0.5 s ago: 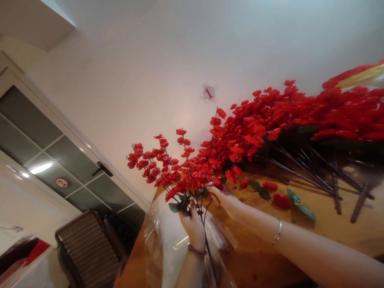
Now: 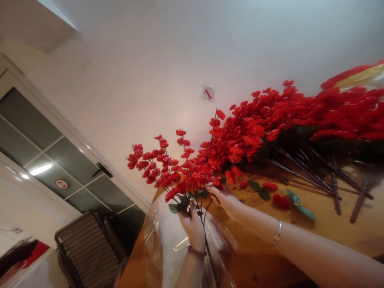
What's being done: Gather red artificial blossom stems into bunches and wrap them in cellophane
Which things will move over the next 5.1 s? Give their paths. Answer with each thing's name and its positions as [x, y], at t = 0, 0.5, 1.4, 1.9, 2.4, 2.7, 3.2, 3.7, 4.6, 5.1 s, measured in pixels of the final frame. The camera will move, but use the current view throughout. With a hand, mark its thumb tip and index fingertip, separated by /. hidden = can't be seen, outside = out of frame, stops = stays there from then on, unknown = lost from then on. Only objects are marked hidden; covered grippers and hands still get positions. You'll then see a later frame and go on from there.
red artificial blossom bunch: [188, 176] [189, 176] [189, 176] [178, 180] stops

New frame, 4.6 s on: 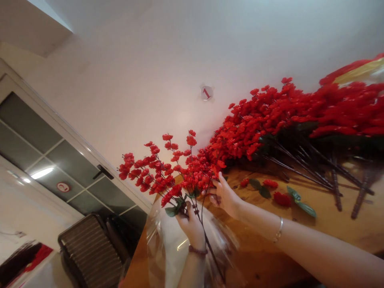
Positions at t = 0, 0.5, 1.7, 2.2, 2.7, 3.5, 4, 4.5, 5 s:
red artificial blossom bunch: [181, 180] [181, 180] [189, 176] [180, 193] [172, 207] [168, 210] stops
red artificial blossom bunch: hidden hidden hidden [205, 176] [204, 177] [180, 173] [185, 168] [187, 161] [187, 163]
left hand: [187, 200]/[185, 204] [188, 200]/[185, 203] [204, 198]/[194, 197] unknown
right hand: [218, 171]/[202, 181] [218, 171]/[203, 182] [206, 197]/[200, 194] [227, 194]/[226, 188] [223, 188]/[225, 191] [210, 193]/[209, 194] [212, 190]/[212, 193] stops

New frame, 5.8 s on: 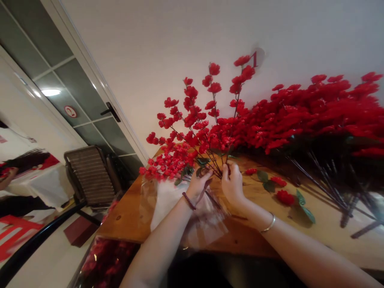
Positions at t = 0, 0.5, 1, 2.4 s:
right hand: [225, 165]/[223, 165] [218, 164]/[219, 165] stops

